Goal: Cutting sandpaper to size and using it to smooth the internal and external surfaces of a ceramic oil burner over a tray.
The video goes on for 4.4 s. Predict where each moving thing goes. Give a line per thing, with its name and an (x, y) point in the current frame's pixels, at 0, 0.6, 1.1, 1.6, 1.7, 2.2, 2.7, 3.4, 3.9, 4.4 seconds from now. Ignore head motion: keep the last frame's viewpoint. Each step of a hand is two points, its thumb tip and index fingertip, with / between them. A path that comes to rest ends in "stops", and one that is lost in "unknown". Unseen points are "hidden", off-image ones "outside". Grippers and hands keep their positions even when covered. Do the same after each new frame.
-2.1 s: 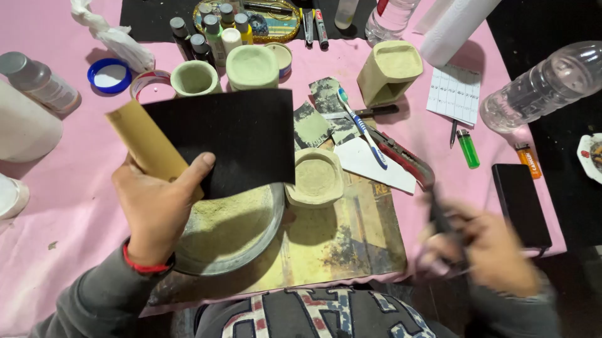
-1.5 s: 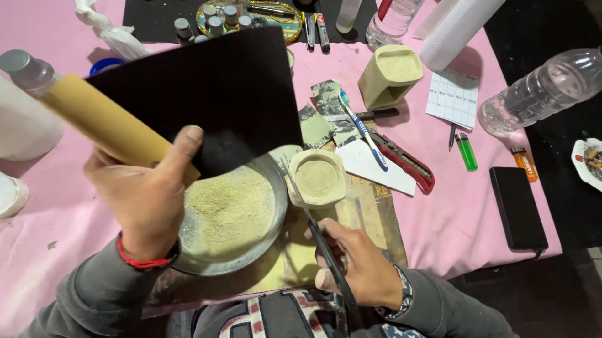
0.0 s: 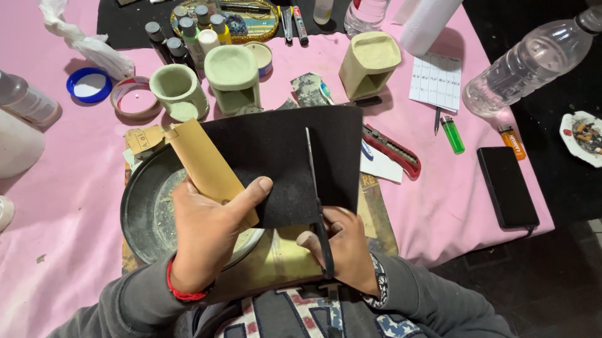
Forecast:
large black sandpaper sheet with tan backing: (263, 169) (272, 178) (272, 179) (253, 164) (259, 169) (287, 187) (261, 139) (311, 97) (300, 86) (300, 86)
black-handled scissors: (319, 208) (323, 207) (325, 205) (335, 217) (335, 212) (342, 185) (383, 171) (419, 165) stops
small sandpaper strip: hidden hidden hidden hidden hidden hidden (342, 165) (342, 165) (342, 165) (337, 154)
pale green ceramic oil burner: (303, 172) (303, 172) (303, 172) (303, 172) (303, 172) (303, 172) (303, 172) (303, 172) (305, 172) (276, 172)
left hand: (263, 183)/(242, 188) (272, 193)/(251, 189) (273, 192)/(253, 186) (260, 174)/(242, 169) (265, 180)/(246, 176) (293, 197)/(274, 194) (269, 152)/(251, 140) (314, 97)/(295, 70) (300, 201)/(300, 151) (279, 224)/(274, 128)
right hand: (297, 237)/(309, 227) (307, 246)/(307, 230) (311, 236)/(309, 232) (339, 250)/(321, 243) (342, 246)/(321, 240) (340, 224)/(322, 203) (374, 192)/(362, 188) (418, 188)/(431, 162) (350, 177)/(357, 165) (340, 182)/(352, 170)

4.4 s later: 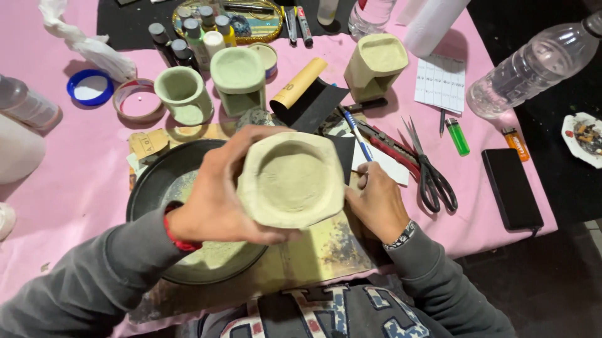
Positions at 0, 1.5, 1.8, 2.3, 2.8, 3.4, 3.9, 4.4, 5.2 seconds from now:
small sandpaper strip: (344, 158) (314, 135) (246, 152) (238, 170) (241, 183) (247, 191) (254, 198) (256, 200) (271, 202)
pale green ceramic oil burner: (292, 181) (181, 207) (202, 184) (217, 175) (220, 179) (218, 180) (226, 188) (230, 192) (247, 187)
left hand: (296, 235)/(290, 138) (227, 244)/(197, 163) (242, 221)/(202, 148) (247, 213)/(206, 137) (247, 214)/(212, 148) (244, 219)/(206, 151) (254, 229)/(220, 159) (257, 232)/(224, 160) (261, 233)/(243, 152)
right hand: (347, 186)/(359, 174) (332, 152)/(329, 134) (297, 174)/(269, 144) (279, 209)/(237, 160) (263, 210)/(228, 176) (267, 203)/(236, 195) (257, 197)/(240, 192) (275, 203)/(246, 191) (278, 212)/(271, 199)

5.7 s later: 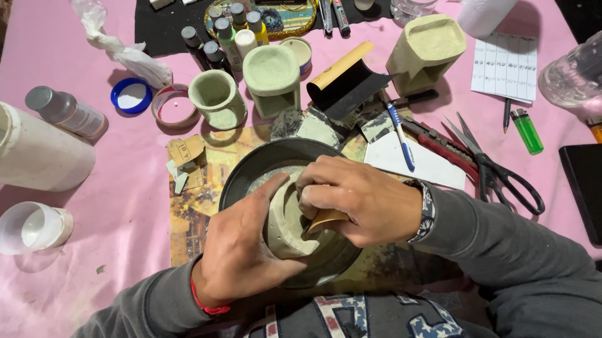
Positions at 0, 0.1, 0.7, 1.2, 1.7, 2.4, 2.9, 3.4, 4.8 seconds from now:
small sandpaper strip: (322, 218) (322, 217) (318, 206) (317, 202) (318, 196) (320, 211) (313, 219) (309, 232) (318, 210)
left hand: (300, 257)/(283, 172) (300, 257)/(281, 170) (308, 268)/(289, 180) (308, 261)/(285, 176) (307, 262)/(287, 178) (308, 262)/(289, 178) (304, 267)/(292, 180) stops
right hand: (323, 229)/(310, 206) (327, 222)/(310, 207) (318, 213)/(306, 196) (310, 210)/(308, 196) (306, 204)/(309, 193) (305, 222)/(308, 211) (320, 227)/(306, 223) (312, 233)/(305, 223) (327, 224)/(309, 211)

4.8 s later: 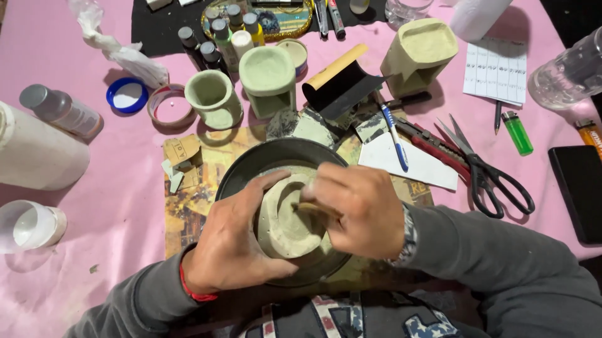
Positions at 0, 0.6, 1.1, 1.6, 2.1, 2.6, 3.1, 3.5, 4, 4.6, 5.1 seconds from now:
small sandpaper strip: (312, 207) (309, 215) (303, 221) (308, 215) (302, 230) (312, 203) (339, 170) (338, 187) (313, 216) (313, 205) (313, 214)
left hand: (295, 264)/(288, 173) (296, 265)/(287, 174) (300, 261)/(289, 173) (292, 261)/(283, 167) (295, 262)/(290, 174) (292, 262)/(289, 172) (291, 262)/(288, 173) (295, 254)/(280, 165) (312, 257)/(279, 181) (308, 251)/(275, 179) (310, 252)/(279, 180)
right hand: (321, 221)/(304, 208) (310, 221)/(303, 212) (308, 216)/(301, 206) (304, 224)/(305, 213) (304, 218)/(300, 213) (302, 207)/(306, 195) (322, 176)/(327, 168) (317, 195)/(320, 184) (300, 212)/(302, 200) stops

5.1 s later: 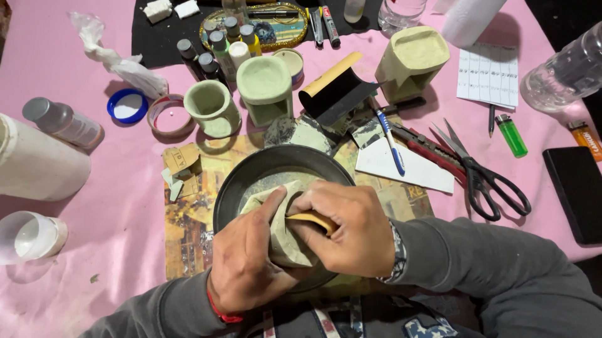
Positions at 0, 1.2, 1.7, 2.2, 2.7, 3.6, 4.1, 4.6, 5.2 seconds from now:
small sandpaper strip: (311, 220) (310, 206) (310, 203) (309, 195) (311, 195) (308, 215) (342, 167) (337, 180) (326, 191)
pale green ceramic oil burner: (287, 224) (286, 221) (285, 219) (284, 215) (286, 215) (286, 219) (284, 214) (271, 198) (273, 204)
left hand: (309, 258)/(278, 187) (311, 255)/(277, 184) (307, 258)/(275, 185) (307, 254)/(270, 179) (306, 253)/(271, 178) (308, 257)/(279, 182) (303, 251)/(264, 169) (292, 232)/(238, 164) (302, 245)/(266, 162)
right hand: (297, 221)/(299, 209) (295, 205)/(299, 192) (295, 207)/(299, 196) (296, 202)/(298, 190) (300, 217)/(294, 202) (299, 215)/(297, 198) (325, 165)/(322, 160) (327, 148)/(312, 165) (311, 155)/(283, 163)

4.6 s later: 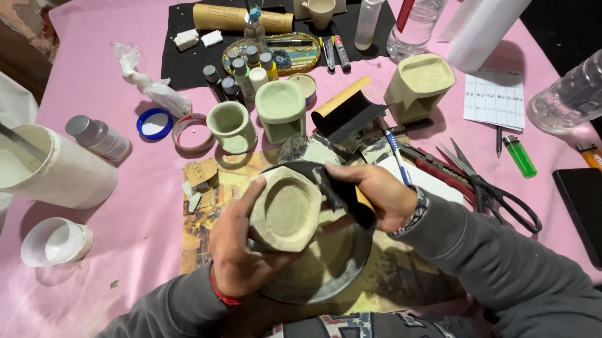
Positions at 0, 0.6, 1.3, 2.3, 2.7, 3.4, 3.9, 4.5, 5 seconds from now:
small sandpaper strip: (346, 195) (336, 206) (320, 216) (308, 234) (304, 231) (297, 241) (291, 234) hidden hidden
pale green ceramic oil burner: (285, 209) (287, 216) (288, 223) (287, 235) stops
left hand: (303, 243)/(257, 177) (312, 255)/(282, 176) (299, 258)/(270, 190) (302, 266)/(273, 199) (304, 265)/(275, 199) (306, 268)/(277, 200) (307, 264)/(274, 199) (304, 267)/(274, 197) (312, 269)/(276, 201)
right hand: (337, 166)/(323, 181) (322, 172)/(296, 178) (309, 227)/(308, 212) (311, 232)/(302, 215) (314, 243)/(297, 223) (319, 251)/(297, 224) (314, 247)/(294, 221) stops

